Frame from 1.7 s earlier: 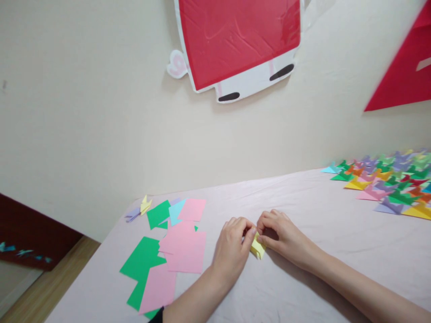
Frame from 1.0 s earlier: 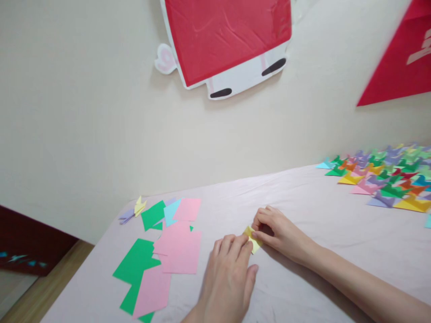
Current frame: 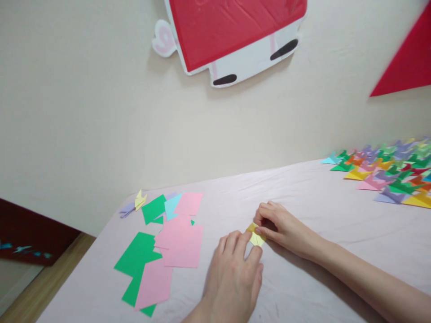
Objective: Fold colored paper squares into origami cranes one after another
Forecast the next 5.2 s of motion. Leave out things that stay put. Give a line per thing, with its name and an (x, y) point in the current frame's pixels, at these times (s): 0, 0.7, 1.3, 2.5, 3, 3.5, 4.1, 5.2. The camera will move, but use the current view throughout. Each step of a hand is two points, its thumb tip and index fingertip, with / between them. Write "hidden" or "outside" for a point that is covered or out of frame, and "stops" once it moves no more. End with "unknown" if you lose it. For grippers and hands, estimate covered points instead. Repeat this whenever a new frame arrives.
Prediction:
pale yellow origami paper: (255, 236) (256, 234) (255, 231) (254, 235) (254, 233) (256, 236) (261, 239) (265, 243)
left hand: (254, 265)/(262, 253) (266, 269)/(266, 244) (268, 270)/(267, 244) (275, 271)/(266, 246) (273, 274)/(265, 245) (275, 277)/(265, 247) (283, 288)/(265, 254) (285, 290)/(268, 245)
right hand: (255, 226)/(261, 231) (255, 225)/(259, 231) (255, 223)/(259, 233) (255, 215)/(260, 226) (256, 226)/(261, 232) (264, 234)/(269, 241) (268, 235)/(260, 236) (271, 234)/(268, 240)

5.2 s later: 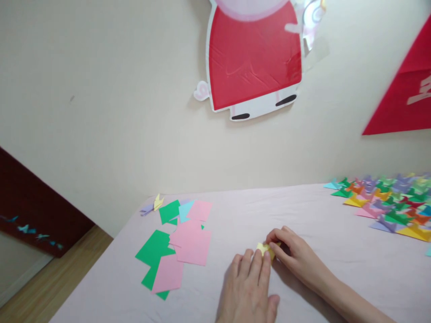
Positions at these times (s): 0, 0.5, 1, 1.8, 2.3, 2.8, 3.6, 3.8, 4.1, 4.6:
pale yellow origami paper: (265, 250) (267, 250) (268, 251) (272, 263) (269, 260) (271, 264) (271, 264) (271, 268) (271, 268) (267, 260)
left hand: (281, 295)/(268, 253) (293, 301)/(270, 252) (294, 299)/(270, 253) (313, 321)/(279, 264) (312, 321)/(280, 267) (313, 322)/(281, 270) outside/(278, 267) outside/(265, 274) outside/(265, 271) (311, 318)/(275, 265)
right hand: (271, 242)/(268, 248) (271, 238)/(277, 250) (273, 237)/(276, 248) (278, 250)/(278, 236) (278, 247)/(278, 232) (285, 248)/(272, 231) (280, 248)/(272, 229) stops

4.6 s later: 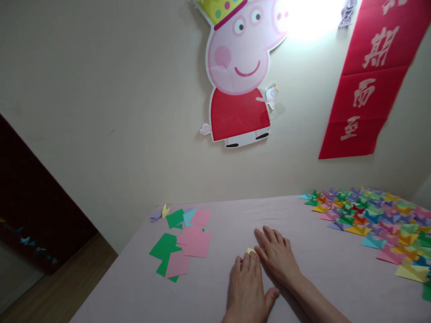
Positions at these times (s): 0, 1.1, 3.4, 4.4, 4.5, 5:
pale yellow origami paper: (253, 252) (252, 262) hidden (249, 260) stops
left hand: (280, 289)/(259, 257) (247, 266)/(248, 246) unknown
right hand: (262, 245)/(257, 232) (254, 248)/(247, 242) (258, 240)/(254, 239) (255, 261)/(253, 267) (256, 260)/(254, 266) (257, 257)/(256, 264)

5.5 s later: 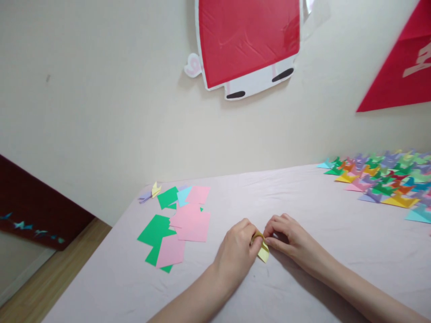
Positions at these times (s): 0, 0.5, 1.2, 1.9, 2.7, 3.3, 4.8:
left hand: (258, 239)/(260, 246) (257, 231)/(261, 242) (263, 233)/(262, 240) (258, 234)/(262, 236) (278, 295)/(268, 257) (281, 299)/(265, 256) (282, 297)/(266, 253)
right hand: (265, 237)/(267, 244) (264, 237)/(266, 241) (259, 236)/(263, 240) (262, 235)/(265, 241) (269, 240)/(269, 246) (262, 240)/(258, 249) (258, 229)/(263, 238)

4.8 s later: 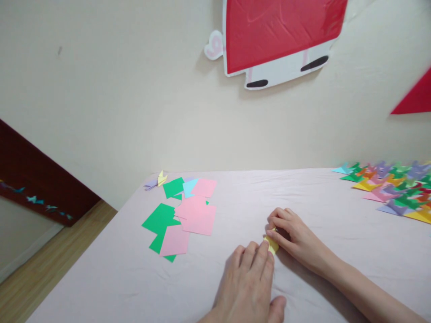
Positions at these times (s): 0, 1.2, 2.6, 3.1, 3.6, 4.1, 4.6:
pale yellow origami paper: (271, 244) (271, 243) (269, 244) (270, 239) (270, 239) (270, 245) (266, 232)
left hand: (287, 300)/(272, 254) (289, 302)/(272, 258) (266, 285)/(267, 270) (291, 291)/(272, 249) (285, 291)/(272, 251) (270, 270)/(261, 254) (258, 239)/(261, 232)
right hand: (266, 229)/(270, 239) (271, 225)/(264, 208) (269, 227)/(260, 213) (275, 221)/(262, 210) (269, 233)/(261, 212) (279, 225)/(262, 211) (287, 238)/(275, 240)

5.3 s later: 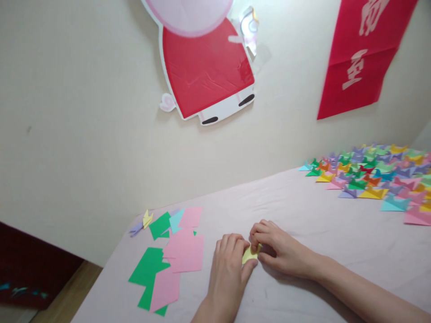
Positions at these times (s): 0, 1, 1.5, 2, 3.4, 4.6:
pale yellow origami paper: (250, 255) (251, 255) (249, 252) (249, 250) (248, 242) (249, 246)
left hand: (254, 259)/(253, 252) (251, 255)/(251, 256) (249, 250)/(247, 256) (246, 247)/(244, 255) (243, 240)/(244, 248) (249, 242)/(249, 249)
right hand: (265, 253)/(256, 256) (254, 251)/(255, 251) (250, 249)/(256, 251) (250, 242)/(258, 249) (250, 233)/(256, 240) (247, 240)/(251, 245)

